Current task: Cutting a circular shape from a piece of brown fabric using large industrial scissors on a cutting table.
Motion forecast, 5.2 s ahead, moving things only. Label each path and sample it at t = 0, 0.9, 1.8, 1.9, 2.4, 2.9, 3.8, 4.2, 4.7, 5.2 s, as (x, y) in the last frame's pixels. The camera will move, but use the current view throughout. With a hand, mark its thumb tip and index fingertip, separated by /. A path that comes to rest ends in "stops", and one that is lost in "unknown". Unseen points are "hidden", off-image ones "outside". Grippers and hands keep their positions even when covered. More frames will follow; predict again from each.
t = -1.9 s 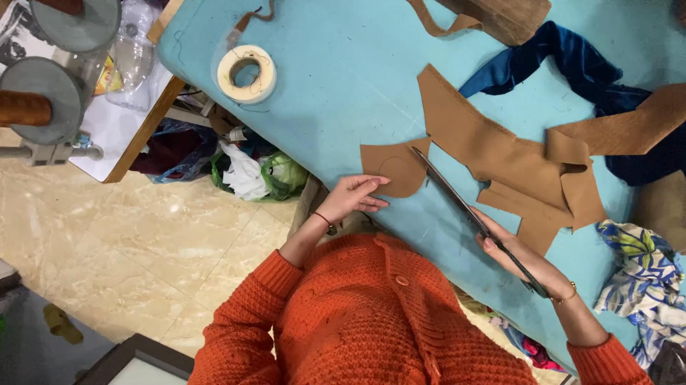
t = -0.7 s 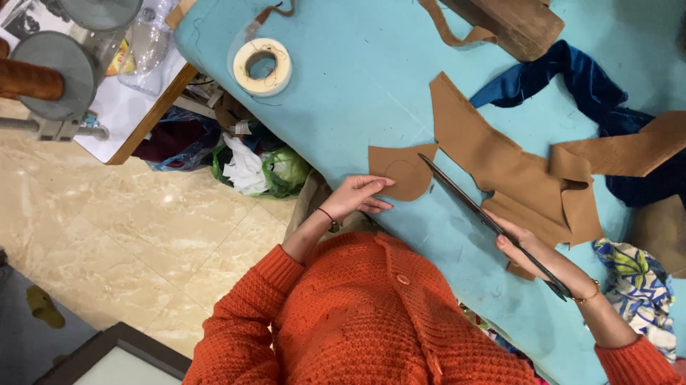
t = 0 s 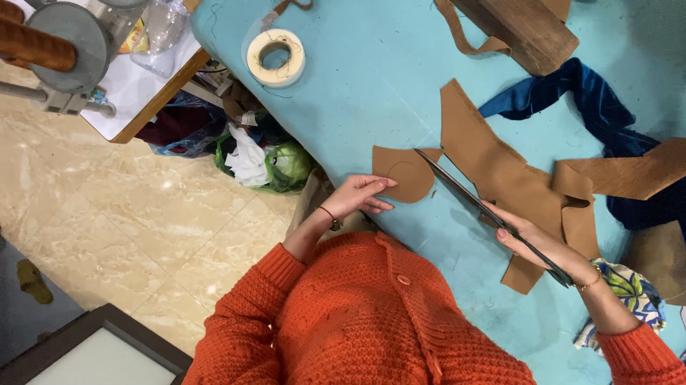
large black scissors: (493, 217) (456, 250) (407, 246) (402, 245) (386, 235) (392, 234) (402, 234) (403, 236) (414, 241) (410, 249)
brown fabric piece marked with a circle: (404, 173) (379, 154) (378, 137) (378, 135) (376, 136) (375, 136) (379, 149) stops
left hand: (385, 184)/(395, 183) (382, 147)/(371, 148) (381, 168)/(381, 166) (380, 167)/(382, 165) (376, 168)/(379, 167) (375, 166)/(376, 166) (369, 177)/(369, 179) (369, 177)/(369, 178) (367, 177)/(368, 177) (357, 175)/(360, 174)
right hand: (496, 232)/(480, 201) (469, 258)/(442, 240) (404, 251)/(405, 230) (398, 252)/(402, 232) (382, 246)/(391, 229) (395, 241)/(390, 220) (408, 242)/(391, 224) (412, 242)/(392, 225) (418, 251)/(409, 231) (412, 258)/(405, 234)

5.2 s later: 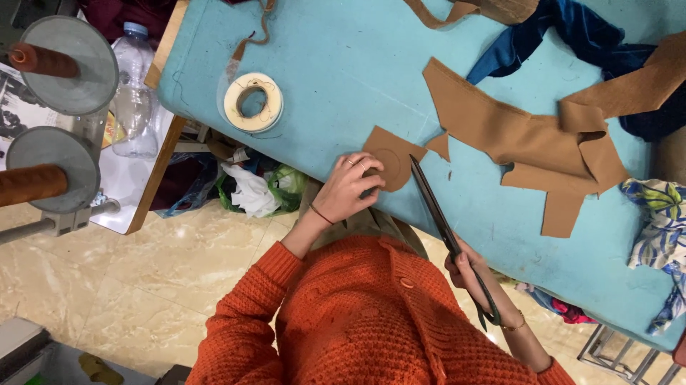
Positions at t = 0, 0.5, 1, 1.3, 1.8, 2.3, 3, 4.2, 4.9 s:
large black scissors: (451, 242) (447, 233) (450, 232) (452, 237) (443, 227) (437, 226) (439, 229) (438, 222) (441, 219)
brown fabric piece marked with a circle: (389, 158) (388, 159) (388, 159) (382, 159) (379, 160) (377, 160) (373, 159) (369, 155) (366, 156)
left hand: (375, 188)/(378, 187) (375, 190)/(377, 191) (373, 190)/(375, 189) (363, 180)/(366, 183) (360, 178)/(363, 182) (358, 180)/(359, 183) (347, 167)/(353, 170) (339, 159)/(350, 159) (341, 160)/(334, 146)
right hand: (458, 251)/(440, 227) (451, 243)/(437, 216) (457, 239)/(439, 215) (461, 248)/(438, 221) (453, 232)/(428, 211) (451, 225)/(421, 215) (445, 237)/(429, 213) (442, 232)/(428, 206) (446, 227)/(431, 204)

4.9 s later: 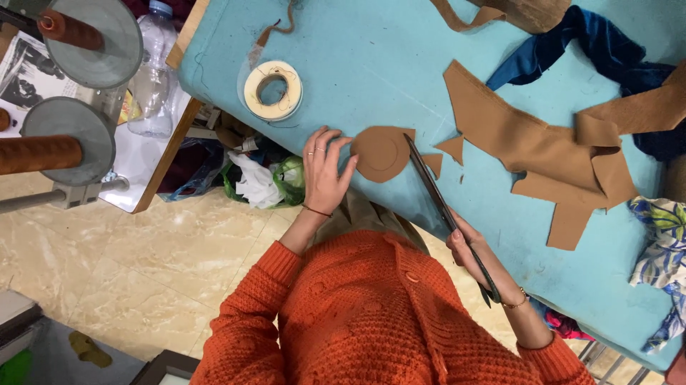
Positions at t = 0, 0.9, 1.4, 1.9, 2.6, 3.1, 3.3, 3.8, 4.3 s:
large black scissors: (450, 221) (463, 209) (475, 197) (481, 182) (497, 172) (473, 225) (471, 226) (449, 232) (438, 233)
brown fabric piece marked with a circle: (381, 153) (381, 154) (381, 155) (381, 154) (380, 156) (388, 133) (340, 115) (364, 143) (366, 150)
left hand: (355, 155)/(350, 141) (377, 185)/(376, 166) (375, 185)/(372, 165) (374, 186)/(368, 168) (359, 170)/(354, 150) (385, 121)/(382, 111) (363, 130)/(359, 128) (363, 162)/(380, 168) (374, 174)/(379, 178)
right hand: (456, 229)/(441, 206) (468, 216)/(455, 195) (483, 208)/(464, 186) (486, 197)/(467, 167) (508, 178)/(491, 159) (479, 235)/(465, 208) (478, 238)/(465, 209) (460, 245)/(438, 217) (457, 228)/(433, 222)

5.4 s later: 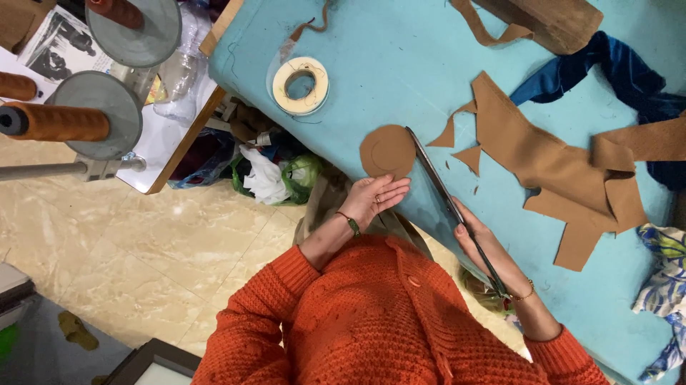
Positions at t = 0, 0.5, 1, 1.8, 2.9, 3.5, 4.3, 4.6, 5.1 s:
large black scissors: (458, 216) (463, 215) (459, 234) (456, 230) (476, 206) (478, 202) (480, 231) (471, 231) (454, 241)
brown fabric piece marked with a circle: (387, 153) (388, 154) (391, 158) (391, 157) (390, 156) (387, 156) (395, 115) (379, 132) (381, 133)
left hand: (394, 175)/(399, 181) (389, 173)/(394, 177) (382, 173)/(376, 183) (381, 172)/(373, 184) (378, 168)/(377, 182) (373, 167)/(374, 175) (383, 111)/(372, 100) (378, 149)/(368, 134) (378, 180)/(382, 174)
right hand: (459, 222)/(453, 198) (466, 223)/(455, 197) (468, 246)/(452, 223) (461, 236)/(445, 211) (481, 217)/(467, 191) (485, 211)/(471, 187) (493, 243)/(474, 216) (482, 242)/(464, 214) (465, 250)/(447, 223)

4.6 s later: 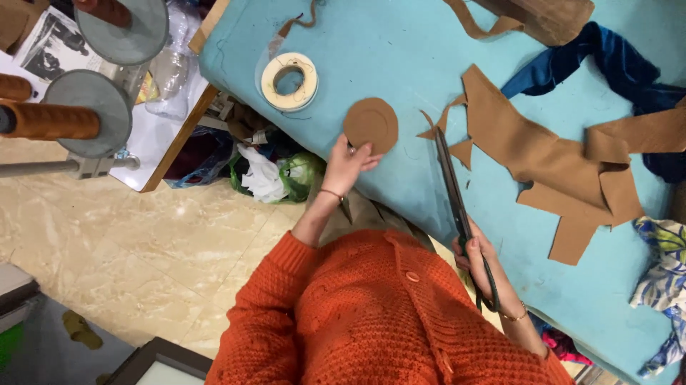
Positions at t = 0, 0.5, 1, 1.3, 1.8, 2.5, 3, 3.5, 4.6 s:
large black scissors: (462, 225) (446, 235) (445, 246) (445, 253) (435, 256) (436, 242) (453, 242) (467, 238) (485, 216)
brown fabric piece marked with a circle: (371, 126) (371, 127) (383, 140) (388, 146) (403, 156) stops
left hand: (369, 143)/(360, 129) (369, 174)/(373, 169) (392, 157)/(387, 163) (404, 178)/(405, 170) (406, 175)/(412, 176) (402, 175)/(410, 176) (403, 175)/(410, 176) stops
right hand: (473, 235)/(456, 207) (456, 243)/(439, 216) (455, 256)/(438, 230) (451, 270)/(439, 237) (441, 267)/(431, 235) (441, 253)/(436, 226) (452, 249)/(448, 223) (469, 247)/(461, 224) (490, 222)/(473, 202)

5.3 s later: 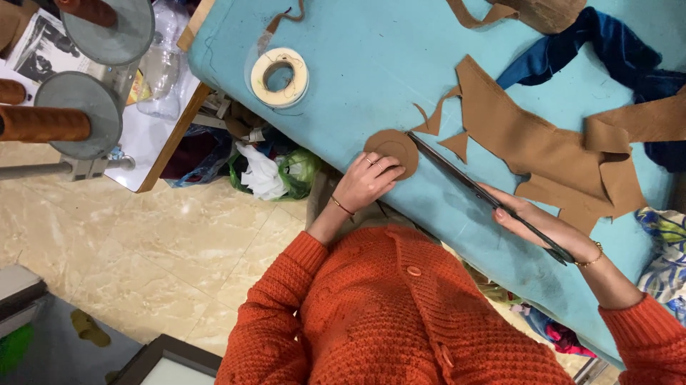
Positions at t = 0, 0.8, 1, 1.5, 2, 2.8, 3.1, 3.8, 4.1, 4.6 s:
large black scissors: (491, 199) (487, 193) (490, 193) (490, 195) (478, 232) (458, 248) (453, 247) (452, 240) (456, 228) (457, 199)
brown fabric piece marked with a circle: (390, 155) (390, 155) (390, 154) (394, 136) (396, 149) (393, 149) (393, 149) (377, 131) (377, 131) (376, 140)
left hand: (393, 173)/(401, 168) (393, 173)/(400, 168) (394, 174)/(401, 167) (403, 139)/(406, 138) (373, 163)/(382, 158) (351, 159)/(352, 151) (370, 149)/(362, 140) (377, 132)/(362, 117) (386, 153)/(387, 150) (364, 169)/(367, 157)
right hand: (493, 214)/(475, 184) (491, 207)/(472, 178) (489, 207)/(473, 174) (491, 200)/(476, 178) (490, 239)/(465, 214) (472, 259)/(444, 230) (464, 257)/(441, 228) (467, 253)/(440, 221) (471, 235)/(442, 209) (468, 206)/(440, 179)

